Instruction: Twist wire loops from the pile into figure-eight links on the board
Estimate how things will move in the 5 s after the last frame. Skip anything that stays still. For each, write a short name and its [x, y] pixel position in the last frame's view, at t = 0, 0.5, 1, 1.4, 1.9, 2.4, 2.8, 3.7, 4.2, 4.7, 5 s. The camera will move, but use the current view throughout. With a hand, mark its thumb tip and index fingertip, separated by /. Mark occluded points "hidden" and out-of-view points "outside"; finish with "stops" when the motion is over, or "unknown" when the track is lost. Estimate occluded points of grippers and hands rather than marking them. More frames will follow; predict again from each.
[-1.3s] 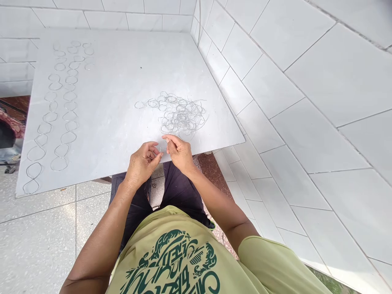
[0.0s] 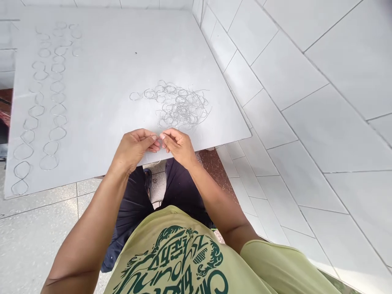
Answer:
thin wire loop: [159, 140] [154, 136] [148, 138] [150, 142] [151, 145] [154, 150] [153, 150] [152, 155] [150, 160] stops
left hand: [159, 136]/[157, 139] [151, 128]/[150, 130] [148, 140]/[147, 139] [148, 142]/[148, 140] [146, 142]/[147, 147] [151, 146]/[149, 152] [149, 146]/[144, 157] [142, 164]/[149, 163] [143, 165]/[147, 168] [143, 165]/[149, 165] [144, 165]/[152, 158]
right hand: [159, 134]/[159, 140] [158, 134]/[157, 138] [151, 139]/[149, 143] [155, 143]/[153, 152] [160, 146]/[155, 154] [158, 148]/[157, 160] [157, 149]/[157, 160] [161, 152]/[159, 164] [157, 153]/[157, 165] [152, 155]/[154, 166] [152, 154]/[153, 166]

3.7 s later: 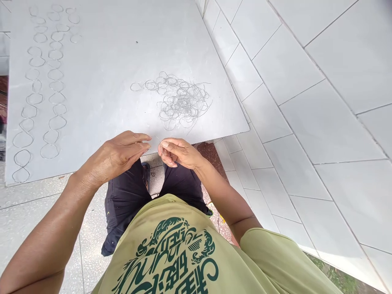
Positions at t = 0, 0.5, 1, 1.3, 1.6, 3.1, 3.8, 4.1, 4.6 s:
thin wire loop: [154, 145] [152, 150] [151, 150] [150, 149] [149, 150] [147, 147] [146, 143] [146, 143] [141, 142]
left hand: [145, 154]/[151, 154] [146, 154]/[149, 158] [145, 155]/[151, 156] [146, 155]/[153, 149] [145, 155]/[152, 147] [144, 140]/[147, 143] [136, 135]/[141, 140] [138, 137]/[142, 141] [135, 133]/[139, 138]
right hand: [164, 142]/[161, 154] [160, 143]/[159, 155] [155, 145]/[155, 157] [154, 144]/[155, 157] [152, 145]/[154, 156] [157, 141]/[156, 154] [154, 144]/[158, 156] [152, 147]/[157, 157] [150, 149]/[158, 158]

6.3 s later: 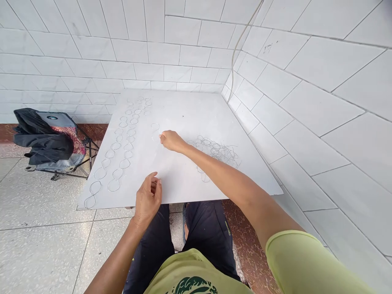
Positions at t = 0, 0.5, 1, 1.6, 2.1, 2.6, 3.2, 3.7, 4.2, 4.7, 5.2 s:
thin wire loop: [156, 131] [144, 124] [147, 121] [147, 118] stops
thin wire loop: hidden hidden hidden hidden [237, 147] [242, 149] [249, 149] [250, 144] [257, 135] [248, 139] [231, 147]
left hand: [160, 182]/[158, 175] [162, 186]/[164, 178] [162, 185]/[164, 178] [160, 180]/[161, 175] [160, 179]/[162, 176] [161, 179]/[163, 177] [162, 180]/[164, 177] [164, 178]/[164, 174] [191, 170]/[186, 166] [222, 155]/[214, 151] [230, 163]/[223, 158]
right hand: [161, 137]/[163, 144] [147, 130]/[146, 129] [152, 122]/[152, 125] unknown

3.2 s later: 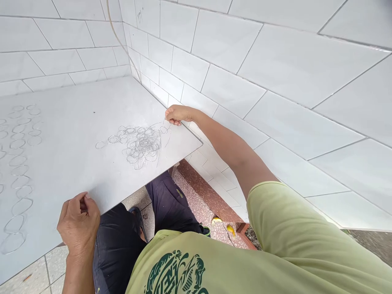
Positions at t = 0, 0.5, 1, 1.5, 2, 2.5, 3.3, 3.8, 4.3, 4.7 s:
thin wire loop: [164, 127] [163, 122] [161, 112] [143, 120] [129, 135] [125, 137] [116, 146] [78, 186] [97, 187] [93, 184]
left hand: [88, 200]/[91, 195] [89, 197]/[90, 193] [114, 173]/[111, 171] [124, 146]/[122, 145] [133, 150]/[130, 147] [123, 153]/[122, 143] [117, 156]/[120, 155] [70, 186]/[71, 188] [92, 180]/[96, 181] [53, 203]/[67, 202]
right hand: [167, 123]/[171, 119] [166, 114]/[170, 111] [165, 101]/[172, 98] [145, 112]/[154, 108] [127, 127]/[138, 125] [122, 130]/[135, 129] [115, 137]/[126, 137] [125, 148]/[129, 149] [94, 175]/[106, 176] [94, 168]/[107, 173]

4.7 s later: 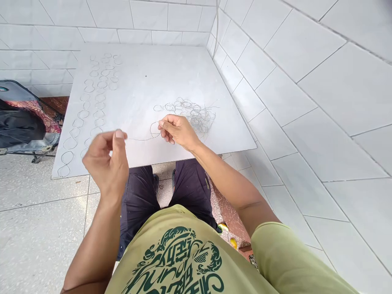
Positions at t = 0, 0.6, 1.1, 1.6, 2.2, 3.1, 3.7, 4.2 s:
thin wire loop: [151, 133] [150, 146] [155, 148] [161, 154] [161, 163] [154, 180] [160, 162] [157, 172]
left hand: [125, 133]/[131, 138] [147, 143]/[152, 147] [155, 152]/[156, 156] [163, 155]/[162, 165] [164, 160]/[163, 165] [158, 181]/[155, 185] [161, 161]/[158, 168] [160, 168]/[159, 172]
right hand: [156, 120]/[161, 130] [155, 143]/[155, 148] [160, 146]/[156, 147] [165, 139]/[160, 146] [171, 142]/[167, 153] [164, 154]/[171, 164] [163, 145]/[162, 147] [167, 152]/[159, 150]

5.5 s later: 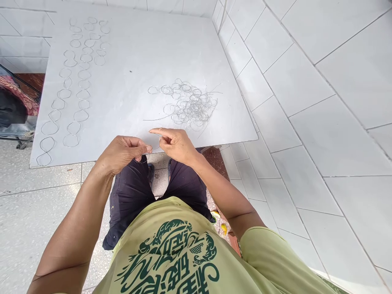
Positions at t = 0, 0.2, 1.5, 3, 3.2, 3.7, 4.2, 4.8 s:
thin wire loop: [147, 154] [148, 153] [152, 144] [155, 157] stops
left hand: [153, 150]/[149, 153] [155, 149]/[150, 153] [146, 140]/[146, 146] [151, 152]/[148, 158] [151, 154]/[147, 161] [145, 168]/[154, 164] [148, 162]/[155, 156] [149, 162]/[155, 156]
right hand: [162, 142]/[148, 134] [162, 139]/[150, 134] [155, 147]/[161, 155] [156, 161]/[159, 159] [155, 164]/[160, 162] [160, 161]/[162, 160] [155, 159]/[155, 157] [153, 160]/[154, 158]

